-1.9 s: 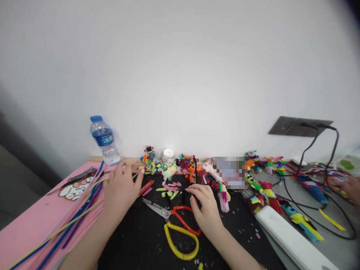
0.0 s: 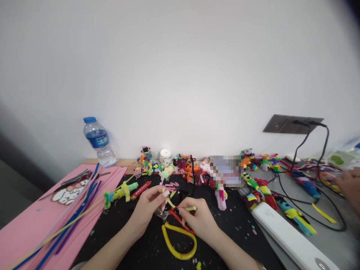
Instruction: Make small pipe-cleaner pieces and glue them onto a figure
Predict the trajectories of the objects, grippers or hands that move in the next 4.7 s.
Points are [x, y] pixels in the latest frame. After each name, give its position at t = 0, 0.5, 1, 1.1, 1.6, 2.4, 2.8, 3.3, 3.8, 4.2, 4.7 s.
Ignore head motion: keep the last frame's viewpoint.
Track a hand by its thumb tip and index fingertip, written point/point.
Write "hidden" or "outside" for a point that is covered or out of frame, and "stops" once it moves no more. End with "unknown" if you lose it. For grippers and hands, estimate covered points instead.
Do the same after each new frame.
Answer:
short pale yellow pipe-cleaner piece: [174, 205] [180, 204] [180, 209] [180, 211] [183, 210] [182, 208] stops
left hand: [170, 191]/[166, 200] [172, 194]/[168, 206] [173, 195]/[169, 206] [175, 197]/[169, 208] [182, 222]/[173, 231] [178, 210]/[174, 223] [176, 208]/[173, 220] [176, 210]/[178, 221] [178, 212]/[181, 217] [177, 209]/[181, 213] [179, 213]/[179, 219]
right hand: [180, 208]/[178, 216] [182, 200]/[186, 205] [176, 211]/[180, 214] [173, 215]/[179, 217] [178, 208]/[183, 217] [182, 204]/[180, 209] [181, 206]/[178, 206] [183, 201]/[185, 212] [184, 203]/[188, 214] [184, 202]/[184, 207] [183, 206]/[177, 207]

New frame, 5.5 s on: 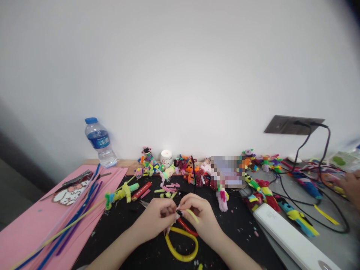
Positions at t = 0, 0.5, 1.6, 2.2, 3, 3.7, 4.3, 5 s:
scissors with red and yellow handles: [173, 227] [173, 227] [174, 209] [186, 203] [184, 205] [185, 205] [172, 218] [174, 224]
short pale yellow pipe-cleaner piece: [184, 212] [180, 201] [147, 172] [169, 187] [172, 189] [170, 188] [155, 175] [181, 214]
left hand: [179, 215]/[176, 221] [173, 196]/[170, 202] [143, 174]/[140, 171] [161, 189]/[161, 189] [164, 192]/[166, 194] [163, 190]/[164, 190] [149, 176]/[147, 172] [178, 211]/[180, 215]
right hand: [180, 209]/[180, 215] [189, 201]/[187, 205] [187, 224]/[178, 202] [183, 216]/[189, 207] [184, 214]/[188, 214] [184, 209]/[190, 215] [183, 228]/[175, 213] [187, 203]/[190, 214]

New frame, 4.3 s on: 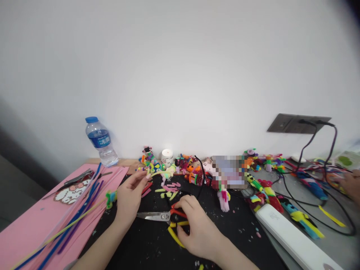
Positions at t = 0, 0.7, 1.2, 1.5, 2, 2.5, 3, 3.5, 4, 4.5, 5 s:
short pale yellow pipe-cleaner piece: [155, 174] [182, 214] [181, 219] [179, 216] [176, 207] [178, 210] [176, 210] [175, 210] [174, 221] [174, 220] [178, 205]
left hand: [150, 176]/[148, 172] [179, 211]/[181, 215] [181, 223]/[174, 229] [180, 213]/[174, 223] [180, 204]/[177, 208] [176, 205]/[178, 205] [174, 205]/[176, 210] [175, 206]/[175, 214] [176, 215]/[170, 222] [177, 214]/[166, 219] [178, 198]/[175, 206]
right hand: [183, 228]/[176, 213] [188, 203]/[191, 214] [182, 212]/[186, 223] [187, 206]/[189, 216] [185, 205]/[180, 212] [184, 207]/[177, 212] [180, 210]/[181, 215] [180, 211]/[175, 218] [177, 218]/[180, 232] [178, 219]/[183, 232] [187, 204]/[191, 217]

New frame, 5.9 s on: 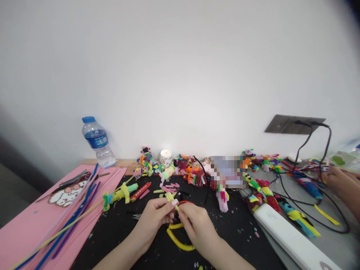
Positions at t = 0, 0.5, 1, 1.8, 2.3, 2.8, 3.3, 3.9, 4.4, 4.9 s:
scissors with red and yellow handles: [172, 224] [172, 224] [172, 224] [172, 224] [172, 224] [172, 224] [173, 220] [182, 208] [185, 214] [186, 215]
short pale yellow pipe-cleaner piece: [170, 199] [170, 198] [175, 208] [177, 232] [179, 221] [181, 219] [163, 184] [140, 170] [158, 180] [156, 179]
left hand: [179, 201]/[177, 212] [177, 201]/[175, 210] [183, 217]/[177, 224] [183, 242]/[173, 245] [184, 223]/[173, 231] [181, 216]/[176, 225] [163, 188]/[164, 188] [143, 174]/[141, 173] [159, 183]/[156, 183] [155, 183]/[153, 184]
right hand: [182, 212]/[179, 221] [180, 216]/[180, 225] [184, 206]/[189, 223] [177, 221]/[189, 234] [184, 215]/[191, 229] [184, 210]/[194, 222] [183, 235]/[178, 215] [188, 215]/[191, 214] [188, 213]/[181, 232] [185, 211]/[189, 235]

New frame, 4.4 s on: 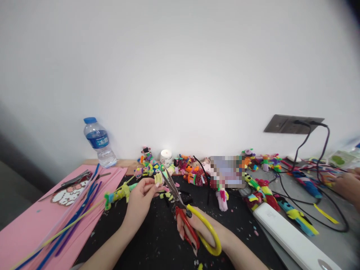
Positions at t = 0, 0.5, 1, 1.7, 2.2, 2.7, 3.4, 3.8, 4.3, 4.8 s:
left hand: [160, 183]/[156, 183] [156, 182]/[154, 184] [156, 182]/[154, 183] [160, 189]/[160, 190] [161, 186]/[159, 186] [159, 184]/[155, 186] [159, 185]/[155, 186] [160, 186]/[157, 190] [162, 188]/[158, 191] [158, 184]/[155, 184]
right hand: [188, 211]/[181, 231] [185, 210]/[189, 233] stops

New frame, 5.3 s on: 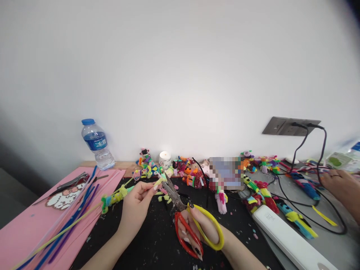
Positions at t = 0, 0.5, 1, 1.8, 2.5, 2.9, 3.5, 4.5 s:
scissors with red and yellow handles: [184, 212] [185, 209] [184, 210] [182, 213] [193, 200] [190, 204] [170, 228] [170, 228]
left hand: [157, 187]/[155, 187] [157, 187]/[155, 189] [159, 188]/[156, 189] [160, 188]/[158, 189] [160, 192]/[165, 188] [153, 185]/[156, 181] [136, 179]/[140, 172] [130, 174]/[133, 172]
right hand: [193, 203]/[186, 233] [191, 207]/[186, 232] [186, 204]/[188, 228] [186, 201]/[186, 233] [189, 196]/[194, 211] [185, 208]/[194, 212] [183, 232]/[176, 223] [183, 213]/[183, 220]

